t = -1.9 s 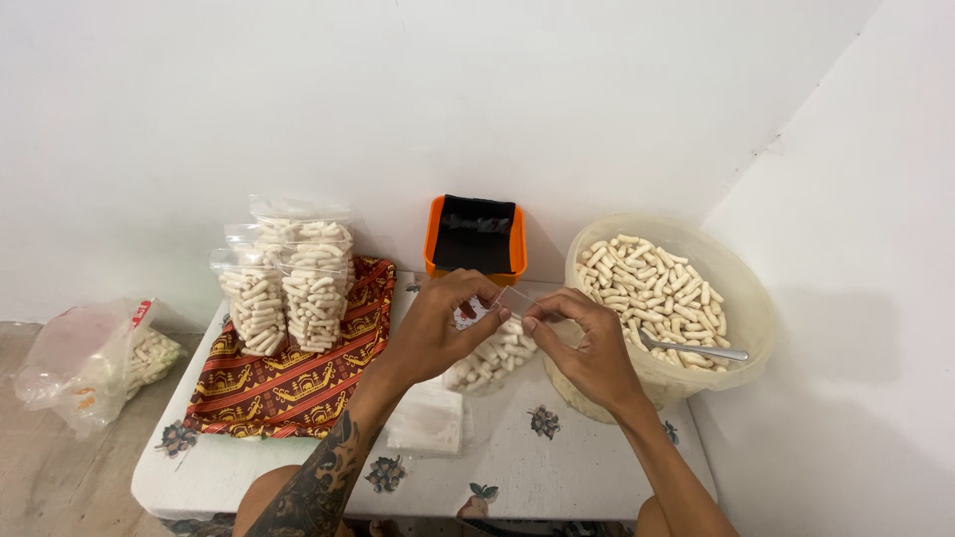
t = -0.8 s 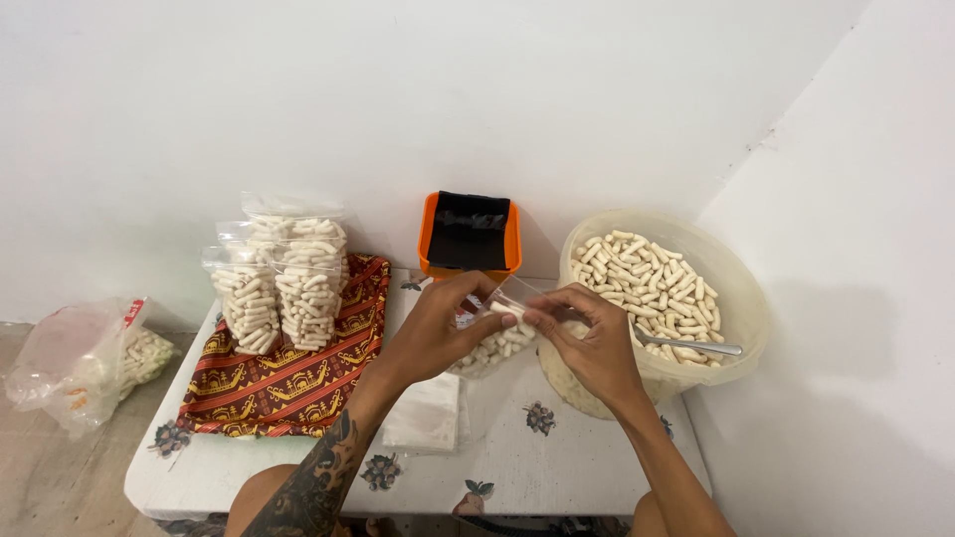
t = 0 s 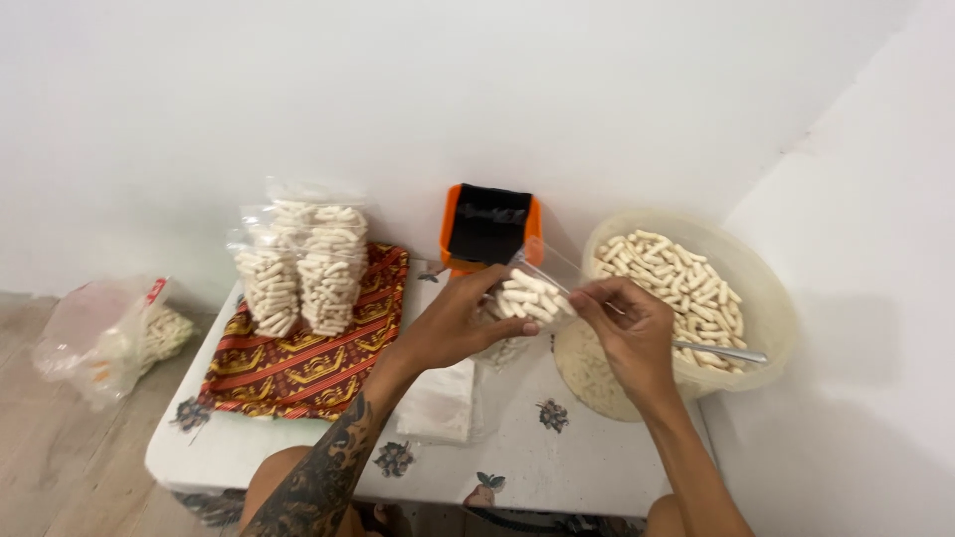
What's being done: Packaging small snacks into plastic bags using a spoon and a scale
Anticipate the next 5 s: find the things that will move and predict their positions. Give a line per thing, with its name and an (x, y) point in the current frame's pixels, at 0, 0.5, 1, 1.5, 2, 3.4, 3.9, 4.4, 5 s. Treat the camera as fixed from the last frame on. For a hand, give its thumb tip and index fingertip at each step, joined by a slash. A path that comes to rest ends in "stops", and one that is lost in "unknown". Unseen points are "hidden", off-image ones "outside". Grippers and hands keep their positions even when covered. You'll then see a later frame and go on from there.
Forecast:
clear zip bag full of white snack sticks: (525, 307) (424, 293) (268, 287) (255, 309) (266, 315) (270, 317) (277, 321) stops
left hand: (539, 333)/(531, 287) (448, 317)/(433, 275) (305, 298)/(280, 275) (269, 321)/(241, 302) (280, 332)/(248, 306) (281, 338)/(252, 335) (432, 363)/(423, 354) (472, 362)/(439, 341) (452, 353)/(444, 323)
right hand: (568, 292)/(574, 288) (473, 311)/(477, 284) (300, 320)/(309, 290) (282, 333)/(294, 313) (286, 333)/(298, 307) (326, 338)/(330, 319) (472, 342)/(467, 354) (519, 352)/(514, 347) (512, 352)/(504, 328)

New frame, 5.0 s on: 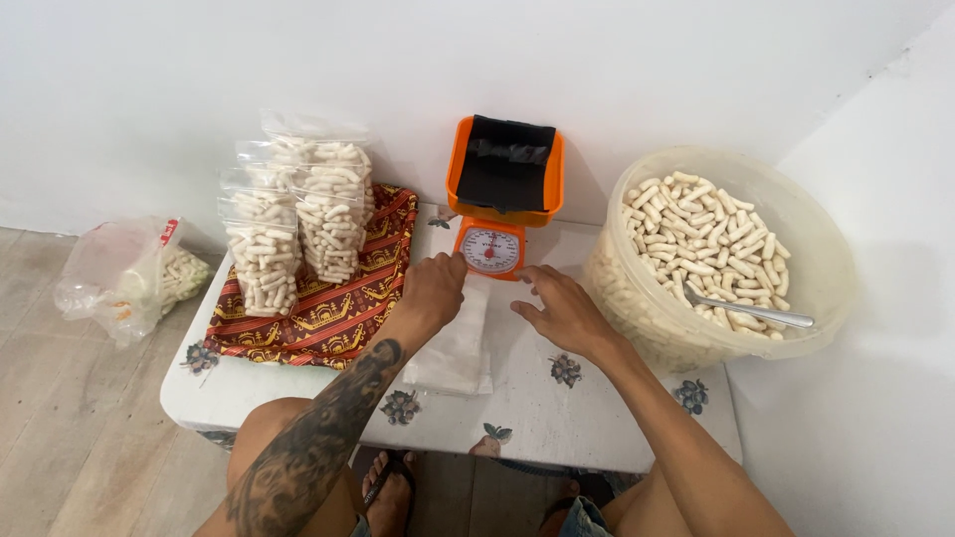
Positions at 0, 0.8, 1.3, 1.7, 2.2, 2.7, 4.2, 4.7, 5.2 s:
clear plastic zip bag: (454, 321) (520, 286) (508, 270) (505, 273) (507, 282) (502, 288) (527, 296) (526, 290) (506, 295)
left hand: (460, 300)/(452, 269) (564, 301)/(543, 269) (544, 285)/(538, 284) (549, 305)/(537, 299) (550, 307)/(531, 306) (538, 317)/(514, 311) (545, 346)/(559, 244) (538, 339)/(549, 238) (529, 245)/(528, 259)
right hand: (519, 304)/(513, 278) (561, 262)/(520, 274) (548, 270)/(522, 268) (545, 278)/(525, 292) (541, 287)/(526, 290) (545, 304)/(529, 305) (558, 301)/(540, 269) (541, 317)/(530, 308) (545, 320)/(541, 312)

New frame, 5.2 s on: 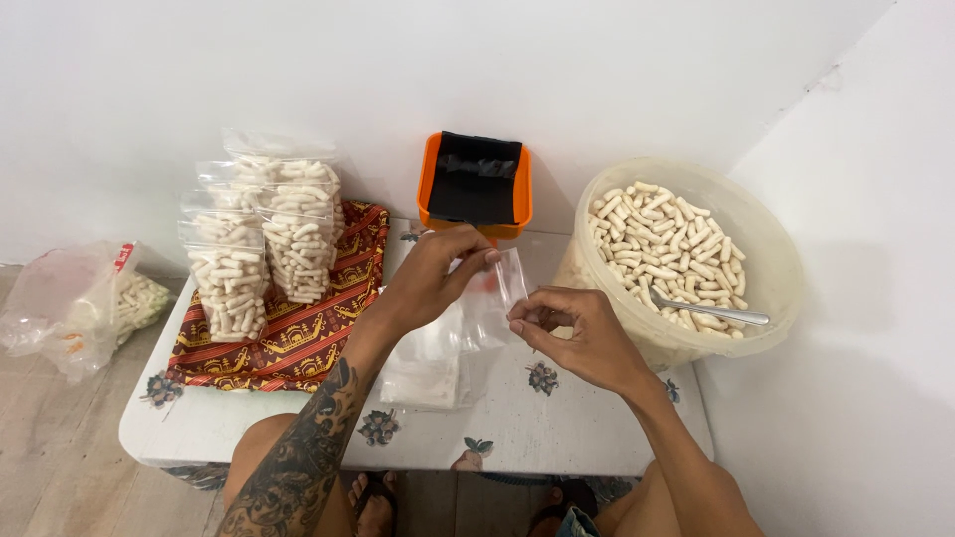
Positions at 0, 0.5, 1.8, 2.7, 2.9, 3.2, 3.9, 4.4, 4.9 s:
clear plastic zip bag: (475, 306) (494, 288) (500, 294) (512, 296) (518, 295) (524, 289) stops
metal spoon: (707, 310) (707, 310) (707, 310) (696, 309) (692, 306) (687, 272) (684, 234) (673, 248) (695, 249)
left hand: (495, 255)/(494, 270) (521, 297)/(515, 239) (514, 340)/(515, 243) (537, 360)/(527, 245) (553, 373)/(534, 238) (565, 359)/(537, 237) (556, 341)/(543, 234) stops
right hand: (514, 329)/(510, 321) (524, 318)/(519, 312) (557, 283)/(568, 316) (718, 279)/(718, 264) (720, 316)/(719, 300) (699, 268)/(699, 258) (703, 222)/(689, 230) (708, 227)/(684, 237) (742, 226)/(716, 235)

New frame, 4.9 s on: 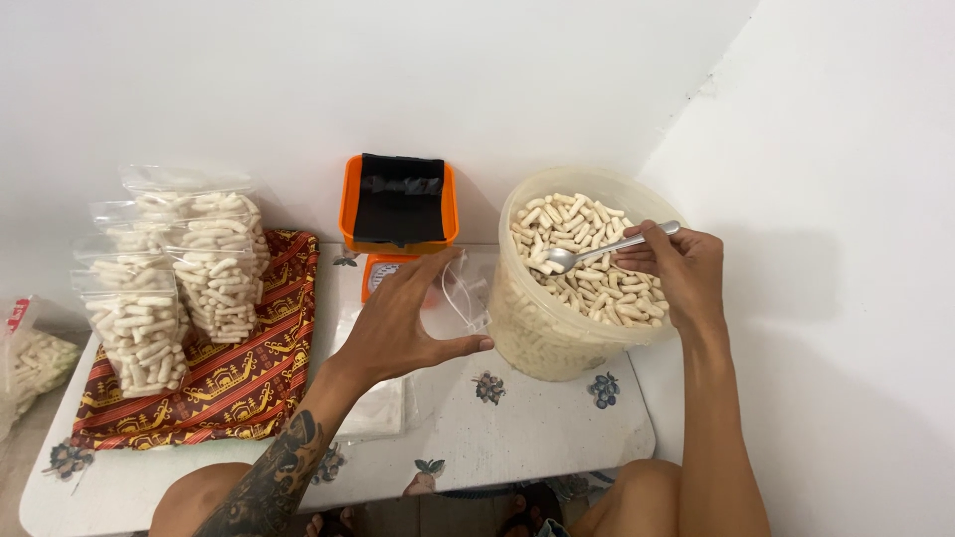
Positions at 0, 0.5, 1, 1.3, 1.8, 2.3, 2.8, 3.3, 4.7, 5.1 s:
metal spoon: (609, 248) (608, 245) (510, 273) (470, 284) (459, 312) (469, 302) (461, 293) (465, 298) (601, 254) (580, 251)
right hand: (646, 223)/(625, 234) (648, 217)/(627, 226) (543, 247)/(525, 258) (490, 269)/(475, 276) (483, 304)/(468, 310) (488, 296)/(474, 301) (484, 297)/(465, 294) (489, 292)/(475, 292) (657, 228)/(628, 236) (641, 221)/(612, 231)

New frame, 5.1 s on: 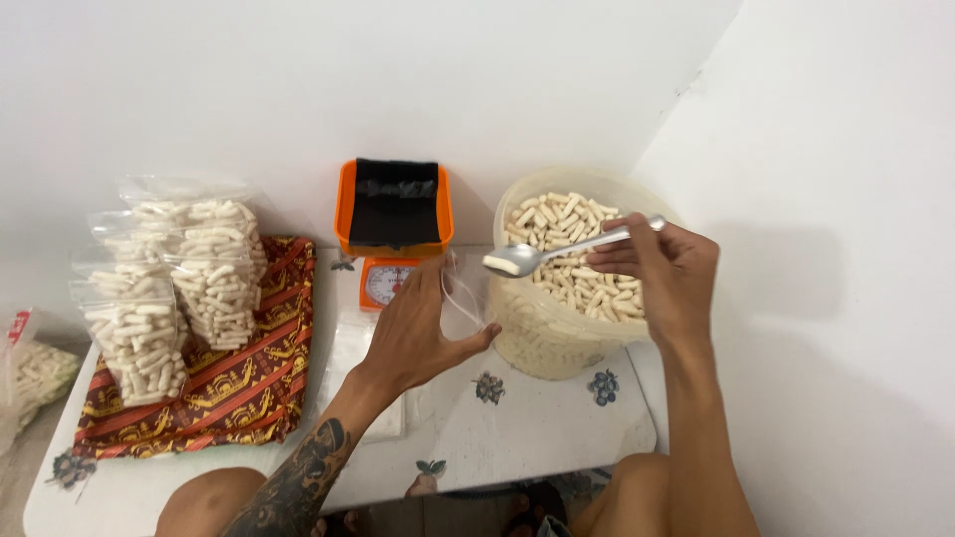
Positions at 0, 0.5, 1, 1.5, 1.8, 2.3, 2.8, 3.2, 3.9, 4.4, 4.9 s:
metal spoon: (575, 248) (481, 283) (590, 238) (578, 255) (591, 249) (609, 239) (528, 252) (465, 288) (460, 301) (453, 292) (461, 292)
left hand: (496, 332)/(454, 263) (492, 322)/(444, 254) (488, 316)/(439, 252) (488, 319)/(441, 254) (490, 321)/(445, 254) (496, 327)/(453, 260) (500, 317)/(444, 256) (487, 313)/(440, 241) (470, 338)/(465, 255) stops
right hand: (635, 216)/(606, 227) (506, 267)/(494, 273) (629, 217)/(610, 224) (612, 230)/(588, 242) (632, 224)/(606, 235) (661, 220)/(634, 227) (574, 230)/(551, 239) (480, 272)/(466, 272) (469, 296)/(460, 298) (470, 292)/(455, 293) (478, 288)/(464, 288)

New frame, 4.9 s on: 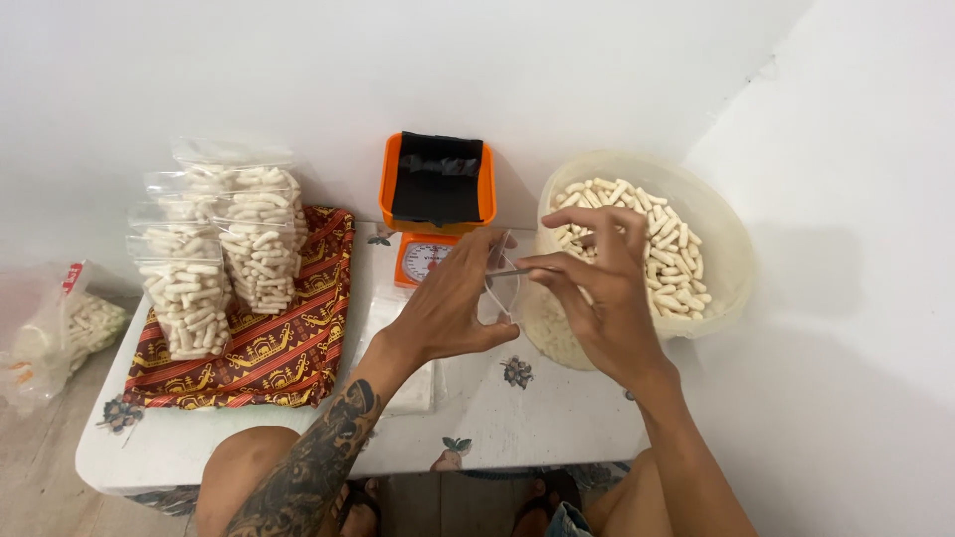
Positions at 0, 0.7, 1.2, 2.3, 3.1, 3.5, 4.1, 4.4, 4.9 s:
metal spoon: (509, 272) (507, 280) (602, 226) (653, 238) (558, 258) (512, 275) (654, 255) (645, 258) (661, 293)
left hand: (512, 323)/(511, 239) (509, 325)/(512, 240) (501, 312)/(490, 236) (507, 323)/(495, 247) (526, 325)/(498, 253) (530, 319)/(492, 247) (524, 313)/(487, 241) (525, 307)/(482, 238) (540, 309)/(480, 229)
right hand: (527, 268)/(512, 268) (523, 272)/(505, 278) (672, 212)/(632, 215) (705, 218)/(679, 225) (601, 238)/(580, 241) (539, 258)/(528, 266) (688, 218)/(678, 237) (660, 234)/(667, 243) (513, 307)/(532, 271)

